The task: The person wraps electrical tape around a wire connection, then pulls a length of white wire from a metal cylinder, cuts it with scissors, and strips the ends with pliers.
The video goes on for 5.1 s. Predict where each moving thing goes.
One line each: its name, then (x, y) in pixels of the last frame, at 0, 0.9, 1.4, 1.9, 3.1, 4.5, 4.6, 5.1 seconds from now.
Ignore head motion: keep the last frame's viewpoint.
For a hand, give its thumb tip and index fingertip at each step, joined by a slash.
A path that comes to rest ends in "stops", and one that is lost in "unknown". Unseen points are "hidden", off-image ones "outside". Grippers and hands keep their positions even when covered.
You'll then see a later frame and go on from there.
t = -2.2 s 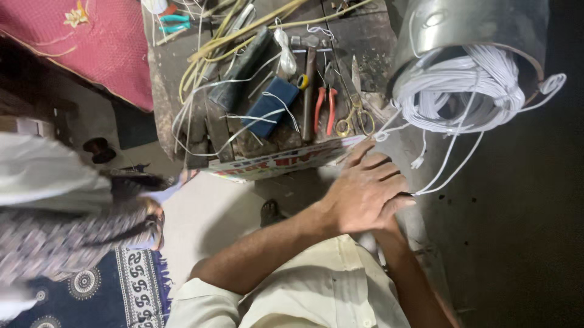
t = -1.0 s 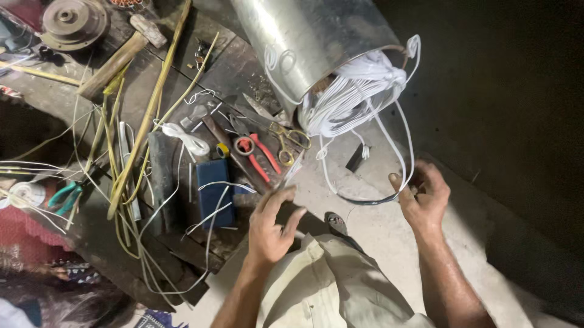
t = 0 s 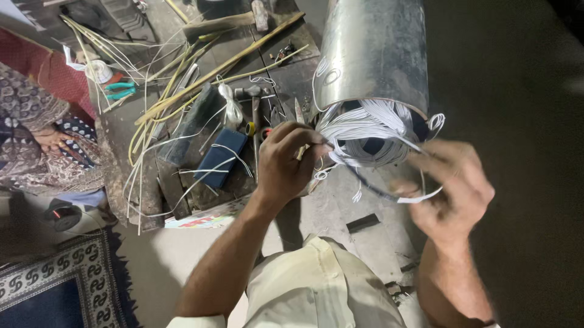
white wire loop with black taped splice: (383, 194) (398, 149) (404, 173) (347, 194) (329, 208) (316, 130) (316, 128) (306, 137)
left hand: (326, 145)/(318, 141) (331, 147)/(330, 118) (345, 164)/(340, 137) (320, 196)/(311, 188) (306, 207)/(298, 196) (296, 138)/(294, 135) (292, 138)/(291, 135) (295, 156)/(297, 157)
right hand: (391, 180)/(413, 155) (429, 149)/(440, 148) (415, 188)/(430, 169) (405, 180)/(420, 169) (413, 174)/(422, 173) (375, 171)/(425, 145) (365, 184)/(395, 153) (360, 161)/(365, 146)

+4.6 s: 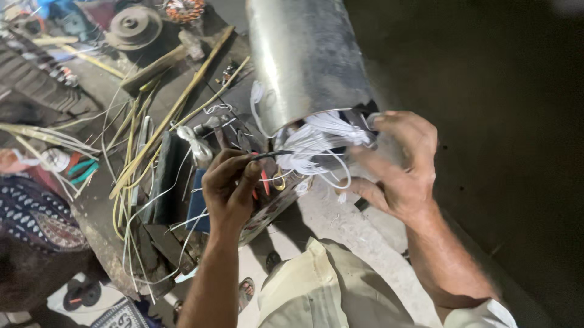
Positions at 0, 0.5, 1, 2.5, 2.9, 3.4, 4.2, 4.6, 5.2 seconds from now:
white wire loop with black taped splice: (272, 154) (278, 164) (284, 178) (328, 156) (338, 157) (340, 149) (354, 150) (351, 149) (348, 153)
left hand: (257, 165)/(256, 161) (269, 177)/(272, 177) (276, 192)/(272, 190) (319, 159)/(318, 152) (320, 145)/(332, 143) (323, 157)/(324, 147) (326, 152)/(352, 146) (324, 157)/(344, 143) (330, 151)/(313, 159)
right hand: (338, 190)/(354, 151) (326, 167)/(325, 152) (379, 146)/(348, 144) (357, 166)/(367, 153) (353, 170)/(362, 156) (352, 172)/(362, 155) (367, 158)/(378, 141) (365, 158)/(381, 145) (383, 160)/(393, 140)

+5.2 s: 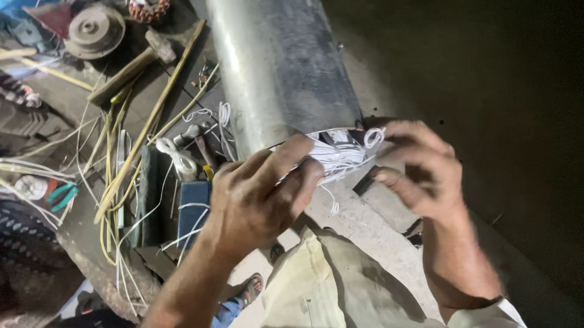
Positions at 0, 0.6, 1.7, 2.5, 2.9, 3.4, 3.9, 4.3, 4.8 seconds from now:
white wire loop with black taped splice: (333, 175) (332, 171) (329, 173) (298, 186) (293, 188) (300, 187) (298, 184) (288, 186) (285, 189)
left hand: (314, 175)/(296, 185) (312, 175)/(316, 169) (308, 193)/(312, 178) (277, 203)/(271, 196) (284, 197)/(272, 196) (295, 193)/(279, 193) (289, 194)/(294, 185) (269, 189)/(285, 187) (266, 193)/(284, 192)
right hand: (372, 178)/(381, 155) (345, 175)/(376, 157) (343, 165)/(352, 165) (323, 169)/(353, 172) (300, 178)/(352, 171) (299, 187)/(350, 176) (294, 186)/(344, 178) (294, 224)/(304, 205) (287, 212)/(298, 189)

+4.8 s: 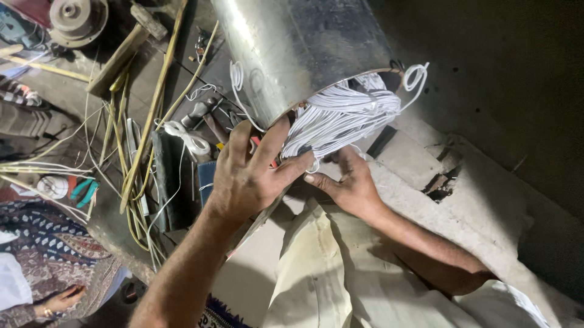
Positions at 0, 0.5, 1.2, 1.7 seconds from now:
left hand: (289, 158)/(308, 154) (299, 156)/(308, 151) (298, 159)/(309, 154) (304, 164)/(312, 155)
right hand: (312, 177)/(320, 151) (345, 171)/(339, 162) (314, 174)/(329, 145) (333, 163)/(331, 146)

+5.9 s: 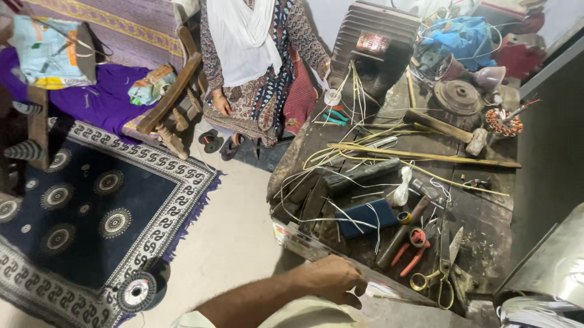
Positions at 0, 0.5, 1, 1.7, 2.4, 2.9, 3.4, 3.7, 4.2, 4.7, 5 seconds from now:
left hand: (357, 309)/(354, 294) (380, 318)/(406, 287) (396, 263)/(409, 251) (407, 314)/(427, 305) outside/(534, 276) outside/(544, 276) (496, 325)/(518, 272) (464, 313)/(492, 289) (493, 318)/(507, 320) (485, 315)/(489, 317) (489, 314)/(506, 320)

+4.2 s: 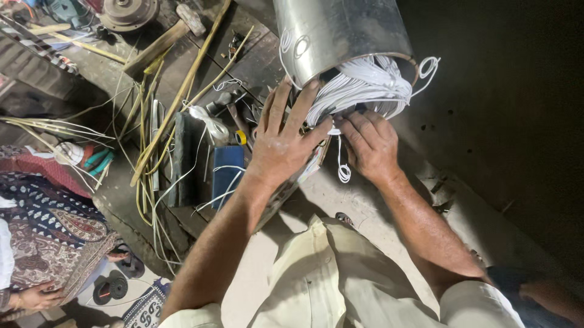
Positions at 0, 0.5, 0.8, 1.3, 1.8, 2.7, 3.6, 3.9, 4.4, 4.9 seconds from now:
left hand: (325, 125)/(328, 117) (324, 128)/(325, 126) (322, 126)/(329, 116) (298, 143)/(293, 128) (311, 152)/(304, 135) (333, 110)/(349, 98) (364, 99)/(389, 84) (374, 95)/(391, 87) (379, 97)/(363, 92) (383, 95)/(370, 81)
right hand: (346, 137)/(342, 119) (343, 138)/(343, 126) (343, 133)/(341, 116) (375, 144)/(380, 135) (374, 176)/(374, 171) (394, 111)/(390, 93) (433, 107)/(436, 99) (401, 103)/(405, 101) (399, 100)/(410, 108) (400, 90)/(415, 76)

